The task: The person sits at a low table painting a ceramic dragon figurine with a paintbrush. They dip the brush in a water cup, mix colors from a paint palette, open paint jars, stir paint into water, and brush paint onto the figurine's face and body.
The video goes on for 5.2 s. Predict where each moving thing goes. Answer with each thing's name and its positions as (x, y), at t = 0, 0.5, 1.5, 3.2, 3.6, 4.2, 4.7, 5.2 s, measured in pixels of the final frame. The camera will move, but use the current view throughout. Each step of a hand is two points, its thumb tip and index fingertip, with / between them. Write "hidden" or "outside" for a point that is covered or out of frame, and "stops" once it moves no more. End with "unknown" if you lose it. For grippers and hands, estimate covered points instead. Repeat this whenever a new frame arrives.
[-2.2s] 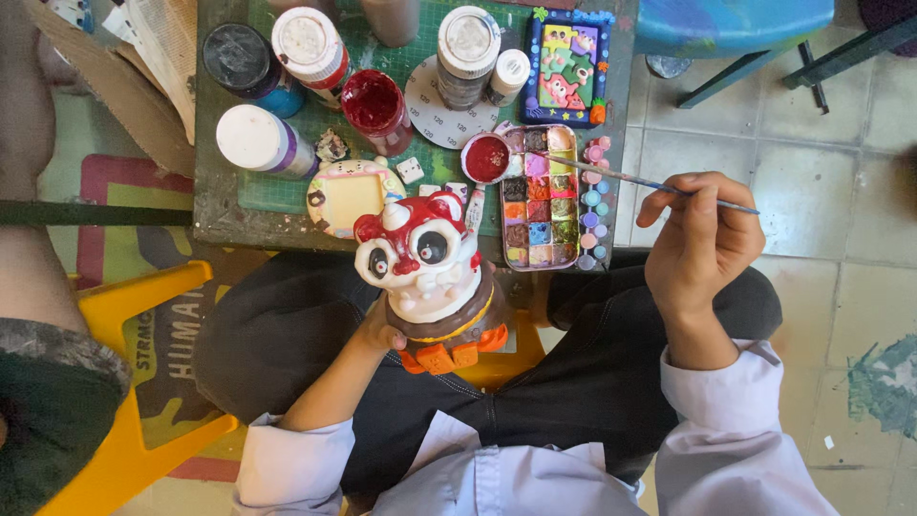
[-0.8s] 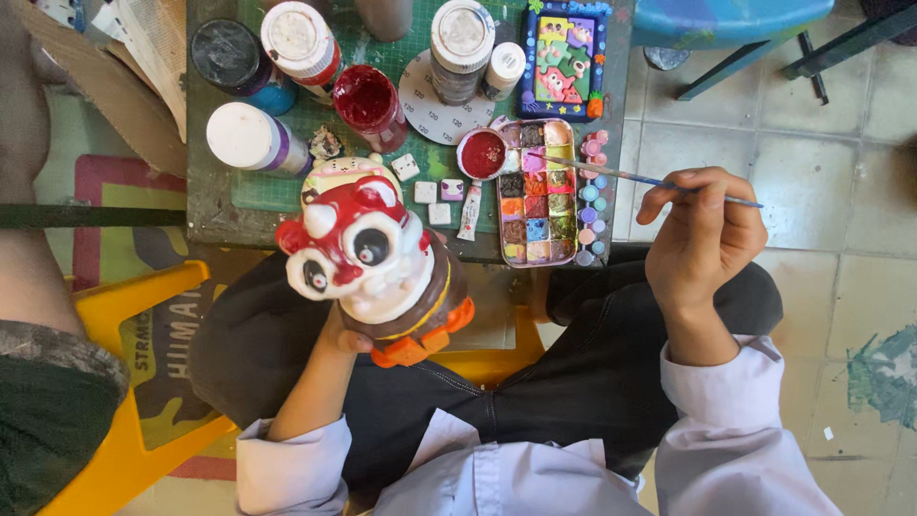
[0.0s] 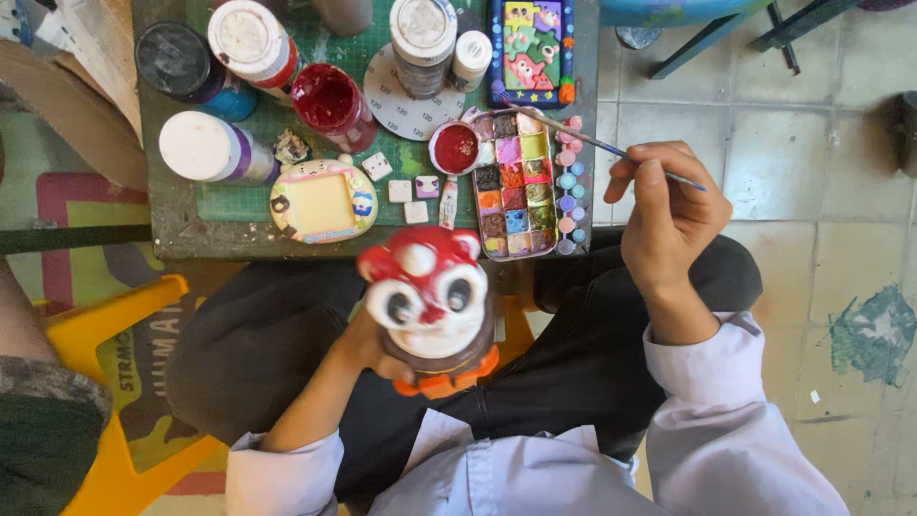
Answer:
red and white ceramic dragon figurine: (428, 305) (479, 318) (279, 267) (140, 246) (108, 237) (146, 227) stops
thin blue paintbrush: (608, 148) (598, 146) (575, 158) hidden hidden hidden outside outside
crumpled white tissue: hidden hidden hidden hidden hidden hidden (284, 333) (416, 182)
left hand: (416, 382)/(441, 269) (470, 380)/(472, 272) (353, 289)/(284, 254) (202, 232)/(55, 253) (179, 220)/(23, 253) (229, 220)/(37, 259) (316, 324)/(253, 318) (450, 222)/(451, 195)
right hand: (648, 165)/(637, 154) (649, 158)/(641, 147) (636, 158)/(616, 159) unknown

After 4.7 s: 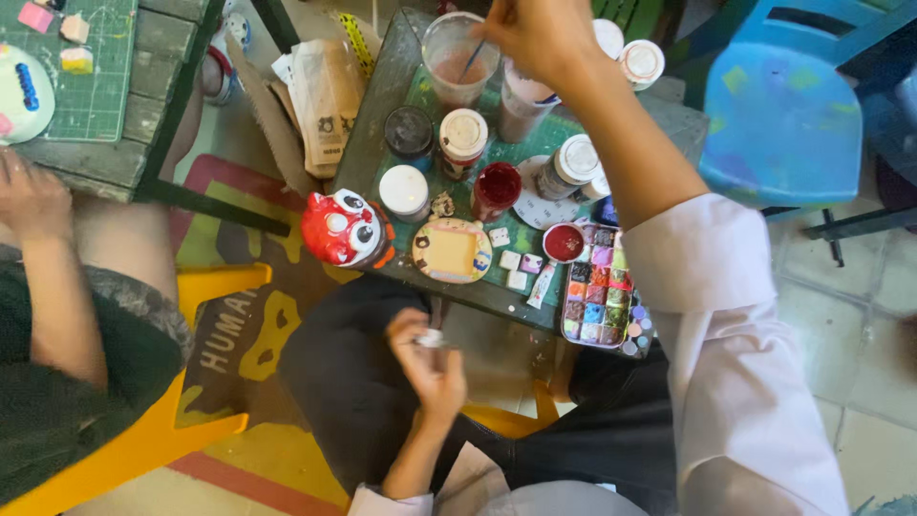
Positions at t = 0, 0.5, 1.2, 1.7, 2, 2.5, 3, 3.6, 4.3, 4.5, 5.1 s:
thin blue paintbrush: (480, 46) (494, 46) (466, 68) (487, 33) (486, 36) (486, 41) (486, 53) (537, 31) (570, 47) (579, 96) (602, 217)
crumpled white tissue: (428, 338) (574, 264) (581, 288) (576, 283) (569, 284) (572, 278) (566, 283) (572, 270) (581, 218) (564, 178) (582, 179)
left hand: (448, 340)/(417, 320) (594, 298)/(593, 280) (587, 313)/(592, 287) (581, 309)/(590, 289) (568, 312)/(579, 292) (573, 315)/(579, 286) (576, 314)/(574, 282) (587, 306)/(583, 276) (584, 225)/(585, 206) (560, 190)/(564, 162) (572, 205)/(577, 151)
right hand: (474, 27)/(486, 21) (495, 43)/(508, 33) (485, 35)/(498, 26) (480, 51)/(502, 41) (487, 42)/(499, 35) (492, 54)/(503, 45) (491, 55)/(514, 44) (541, 54)/(559, 45) (566, 68)/(589, 73) (580, 83)/(597, 86) (642, 259)/(636, 256)

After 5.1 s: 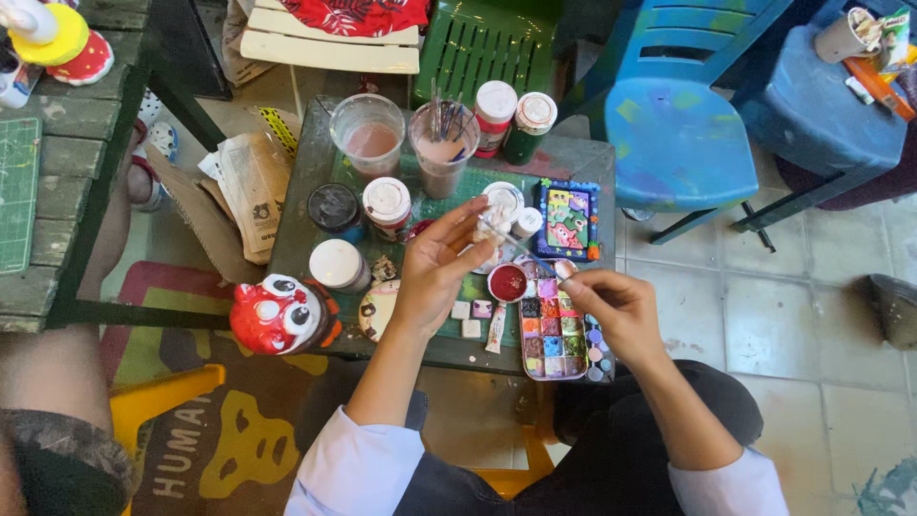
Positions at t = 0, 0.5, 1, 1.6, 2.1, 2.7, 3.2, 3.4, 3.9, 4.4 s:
thin blue paintbrush: (527, 254) (556, 278) (560, 292) (561, 301) (569, 301) (586, 296) (565, 298) (566, 301) (545, 300) (513, 303)
crumpled white tissue: (493, 224) (513, 250) (511, 259) (511, 274) (509, 280) (498, 259) (510, 269) (506, 267) (488, 253) (433, 253)
left hand: (489, 249)/(483, 199) (507, 283)/(511, 228) (512, 274)/(514, 249) (509, 285)/(517, 264) (507, 288)/(514, 272) (496, 276)/(501, 247) (506, 296)/(511, 251) (508, 281)/(503, 240) (493, 264)/(477, 240) (441, 265)/(426, 233)
right hand: (573, 286)/(567, 285) (582, 292)/(578, 290) (581, 310)/(583, 301) (598, 313)/(592, 321) (603, 309)/(598, 313) (618, 307)/(614, 305) (608, 311)/(604, 308) (603, 311)/(596, 312) (573, 323)/(570, 320) (542, 326)/(538, 326)

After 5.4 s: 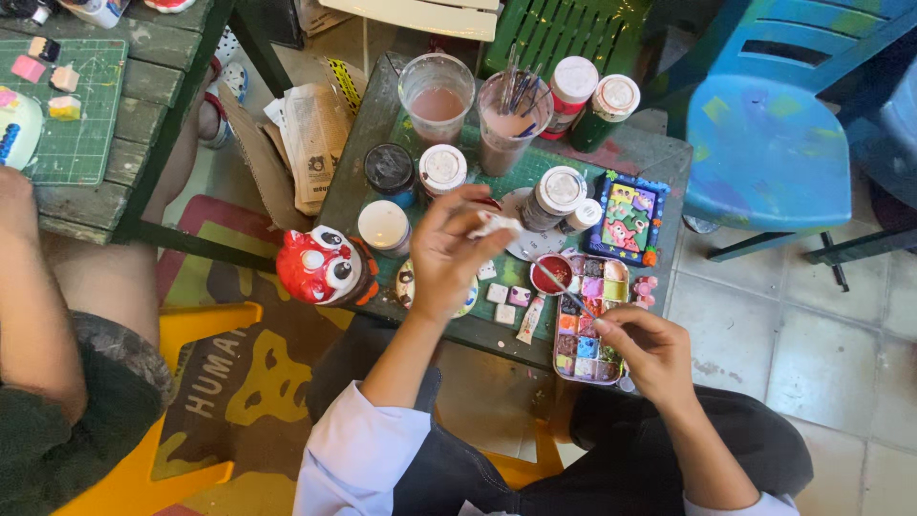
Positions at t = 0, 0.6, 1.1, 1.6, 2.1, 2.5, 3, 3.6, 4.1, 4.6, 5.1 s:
thin blue paintbrush: (577, 301) (701, 297) (657, 258) (593, 300) (618, 305) (625, 298) (634, 275) (631, 266) (678, 256) (684, 263) (701, 275)
crumpled white tissue: (496, 225) (513, 240) (532, 304) (531, 308) (510, 293) (495, 281) (476, 267) hidden hidden hidden hidden
red paint jar: (478, 219) (478, 219) (478, 219) (478, 219) (478, 219) (478, 219) (478, 219) (479, 223) (530, 245) (547, 265) (553, 272)
white lid with red paint inside: (552, 274) (552, 274) (552, 274) (552, 274) (552, 274) (552, 274) (552, 274) (552, 274) (578, 252) (575, 272) (592, 276)
left hand: (509, 242)/(489, 193) (514, 246)/(525, 233) (540, 313)/(543, 284) (542, 316)/(545, 306) (566, 307)/(535, 302) (518, 315)/(535, 287) (486, 269)/(444, 235) (500, 253)/(456, 211) (531, 277)/(511, 220) (548, 300)/(542, 242) (547, 305)/(555, 240)
right hand: (604, 330)/(602, 324) (731, 309)/(728, 311) (664, 260)/(651, 246) (586, 310)/(587, 291) (595, 313)/(598, 295) (607, 303)/(608, 288) (546, 301)/(559, 256) (547, 298)/(549, 244) (570, 284)/(585, 212) (572, 308)/(590, 254) (596, 316)/(591, 254)

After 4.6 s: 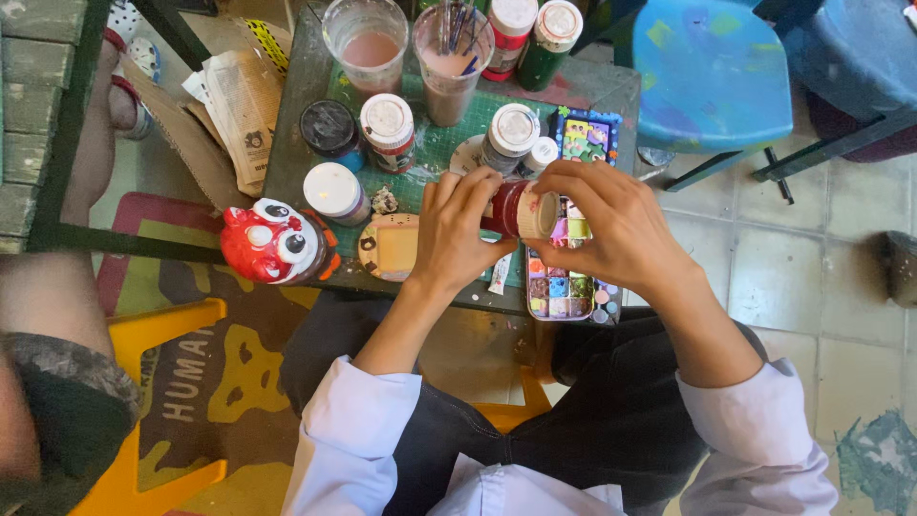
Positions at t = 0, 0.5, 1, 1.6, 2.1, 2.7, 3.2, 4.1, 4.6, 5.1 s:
thin blue paintbrush: (639, 178) (657, 188) (674, 197) (694, 224) (689, 232) (674, 224) (662, 218) (644, 240) (641, 234) hidden
red paint jar: (507, 208) (514, 213) (519, 221) (525, 237) (528, 248) (518, 243) (510, 248) (502, 239) (491, 218) (441, 170)
white lid with red paint inside: (537, 212) (553, 213) (550, 222) (555, 241) (558, 253) (547, 245) (536, 258) (531, 245) (519, 220) (448, 154)
left hand: (512, 242)/(498, 181) (511, 246)/(511, 177) (513, 256)/(520, 188) (522, 270)/(527, 203) (521, 276)/(534, 214) (507, 271)/(522, 210) (496, 275)/(520, 215) (494, 265)/(509, 208) (488, 248)/(488, 186) (468, 192)/(423, 142)
right hand: (535, 242)/(546, 182) (560, 248)/(547, 183) (544, 255)/(570, 200) (545, 272)/(577, 213) (548, 279)/(581, 221) (535, 261)/(576, 255) (521, 290)/(572, 243) (513, 259)/(567, 245) (515, 227)/(550, 226) (569, 221)/(586, 206)

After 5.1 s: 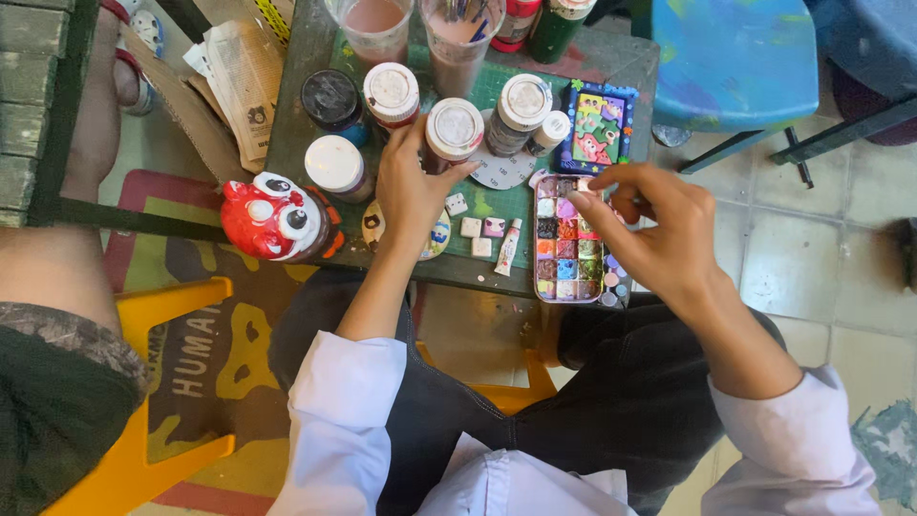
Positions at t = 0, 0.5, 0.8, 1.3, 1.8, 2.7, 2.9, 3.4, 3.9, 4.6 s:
thin blue paintbrush: hidden hidden hidden hidden hidden (686, 282) (678, 277) (665, 282) (645, 291) (652, 287)
purple paint jar: (345, 175) (345, 175) (345, 175) (362, 176) (387, 154) (574, 326) (597, 340) (557, 355) (565, 363) (605, 353)
plain white jar lid: (332, 162) (332, 162) (332, 162) (347, 161) (364, 145) (545, 325) (563, 336) (528, 359) (522, 373) (512, 280)
left hand: (475, 167)/(429, 113) (489, 170)/(441, 124) (435, 198)/(393, 143) (372, 197)/(307, 113) (396, 177)/(353, 131) (564, 305)/(522, 315) (598, 380)/(580, 306) (544, 343)/(516, 353) (566, 411)/(545, 334) (476, 292)/(532, 260)
right hand: (581, 195)/(599, 180) (653, 195)/(647, 198) (654, 188)/(655, 195) (654, 197)/(655, 211) (611, 228)/(630, 220) (579, 358)/(588, 293) (587, 367)/(588, 300) (583, 382)/(572, 317) (575, 393)/(568, 328) (595, 364)/(595, 311)

